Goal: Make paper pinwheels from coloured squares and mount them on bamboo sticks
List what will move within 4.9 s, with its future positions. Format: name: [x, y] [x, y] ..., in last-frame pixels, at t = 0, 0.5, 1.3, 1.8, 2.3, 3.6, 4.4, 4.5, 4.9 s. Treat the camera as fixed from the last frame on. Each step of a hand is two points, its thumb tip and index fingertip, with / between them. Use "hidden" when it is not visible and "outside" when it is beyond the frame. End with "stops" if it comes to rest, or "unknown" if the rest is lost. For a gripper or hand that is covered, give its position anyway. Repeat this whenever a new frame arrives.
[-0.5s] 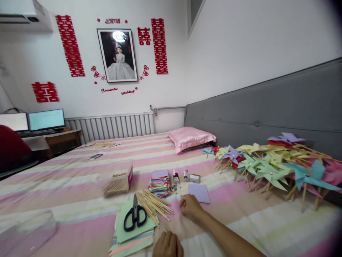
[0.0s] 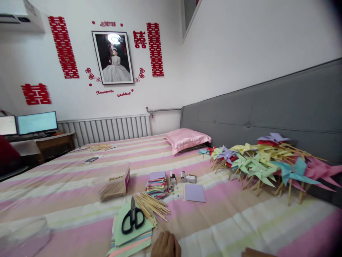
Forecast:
purple paper square: [195, 193] [195, 193] [195, 193] [195, 193] [195, 193] hidden [188, 166] [188, 172] [190, 178]
right hand: outside [226, 233]/[222, 212] [227, 224]/[222, 211] [226, 225]/[223, 211] [201, 198]/[196, 188] unknown

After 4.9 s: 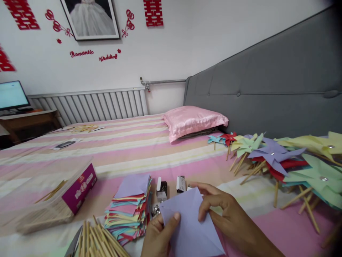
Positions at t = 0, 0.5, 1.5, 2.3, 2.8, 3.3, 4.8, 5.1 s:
purple paper square: [190, 224] [186, 230] [189, 230] [189, 228] [185, 220] [186, 220] [187, 221] [185, 225]
left hand: [180, 212]/[183, 208] [178, 213]/[182, 219] [184, 218]/[189, 222] [192, 228]/[191, 224] [188, 216]/[184, 210] [189, 218]/[186, 204] [179, 214]/[184, 206] [181, 215]/[185, 212]
right hand: [205, 208]/[199, 222] [205, 233]/[198, 241] [198, 230]/[200, 237] [198, 227]/[200, 236] [192, 213]/[190, 179] [192, 210]/[190, 181] [202, 211]/[201, 222] [203, 225]/[199, 239]

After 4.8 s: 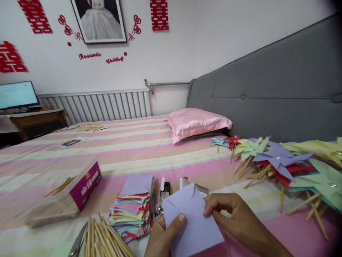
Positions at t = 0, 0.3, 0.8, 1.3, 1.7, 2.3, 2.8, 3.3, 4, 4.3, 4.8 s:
purple paper square: [192, 220] [189, 224] [190, 226] [191, 227] [191, 226] [192, 224] stops
left hand: [184, 212]/[189, 205] [186, 213]/[189, 211] [188, 215]/[190, 222] [188, 213]/[191, 227] [190, 214]/[193, 228] [197, 224]/[197, 229] [192, 219]/[192, 217] [193, 218]/[193, 214] [190, 215]/[192, 217] [192, 216]/[194, 217] [197, 222]/[195, 215]
right hand: [206, 210]/[206, 221] [208, 224]/[204, 237] [208, 247]/[201, 251] [202, 236]/[201, 240] [200, 231]/[204, 240] [201, 230]/[208, 238] [197, 223]/[198, 216] [198, 216]/[191, 197] [200, 220]/[193, 221] [199, 221]/[194, 224] [197, 221]/[194, 223]

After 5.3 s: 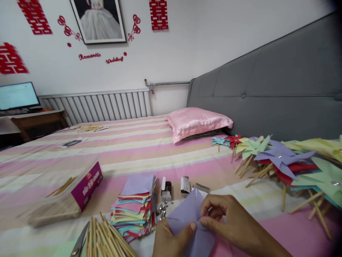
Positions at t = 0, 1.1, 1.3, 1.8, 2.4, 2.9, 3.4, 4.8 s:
purple paper square: [192, 221] [193, 223] [193, 223] [180, 217] [177, 217] [177, 218] [177, 216] [178, 212]
left hand: [198, 222]/[198, 216] [200, 225]/[198, 222] [200, 226]/[197, 222] [179, 211]/[177, 208] [176, 209]/[171, 200] [177, 209]/[167, 195] unknown
right hand: [204, 220]/[204, 222] [206, 220]/[204, 224] [205, 220]/[203, 224] [203, 206]/[195, 191] [200, 235]/[182, 235] [188, 233]/[184, 238] [182, 222]/[184, 229] [185, 211]/[191, 221]

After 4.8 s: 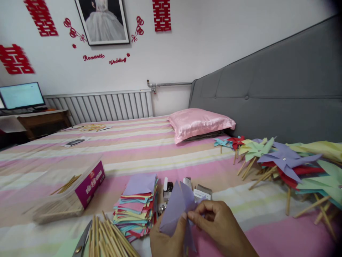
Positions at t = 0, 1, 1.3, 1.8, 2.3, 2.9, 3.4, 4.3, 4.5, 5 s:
purple paper square: [181, 212] [197, 226] [197, 234] [181, 217] [174, 213] [179, 213] [182, 210] [181, 210] [183, 212] [198, 215]
left hand: [187, 211]/[181, 210] [190, 216]/[194, 227] [205, 237]/[205, 239] [179, 210]/[179, 210] [173, 206]/[171, 200] [178, 208]/[175, 203] [183, 210]/[181, 209] [181, 209]/[179, 207] [185, 209]/[182, 206] [193, 215]/[192, 212]
right hand: [188, 211]/[194, 222] [205, 221]/[197, 192] [206, 239]/[193, 202] [201, 202]/[201, 183] [195, 235]/[178, 225] [185, 222]/[188, 228] [187, 213]/[193, 222] [188, 210]/[197, 203] [190, 209]/[195, 187] [200, 208]/[200, 186]

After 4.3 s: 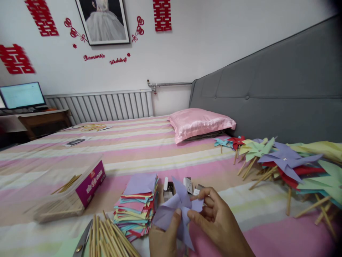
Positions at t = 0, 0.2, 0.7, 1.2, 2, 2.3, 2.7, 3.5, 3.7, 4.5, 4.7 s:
purple paper square: [182, 210] [184, 212] [199, 214] [200, 232] [176, 212] [175, 212] [178, 212] [183, 209] [184, 209] [166, 204] [154, 203]
left hand: [182, 208]/[180, 207] [185, 209]/[183, 205] [194, 214]/[192, 211] [196, 232]/[193, 240] [176, 209]/[176, 214] [174, 207]/[176, 206] [179, 208]/[182, 209] [187, 210]/[184, 204] [188, 210]/[184, 204] [165, 202]/[165, 201] [152, 202]/[150, 200]
right hand: [188, 209]/[197, 203] [190, 208]/[196, 187] [201, 207]/[201, 185] [205, 234]/[192, 197] [202, 204]/[200, 194] [196, 239]/[179, 230] [189, 237]/[182, 236] [187, 213]/[193, 219] [187, 212]/[195, 220] [189, 208]/[192, 204] [187, 221]/[183, 218]

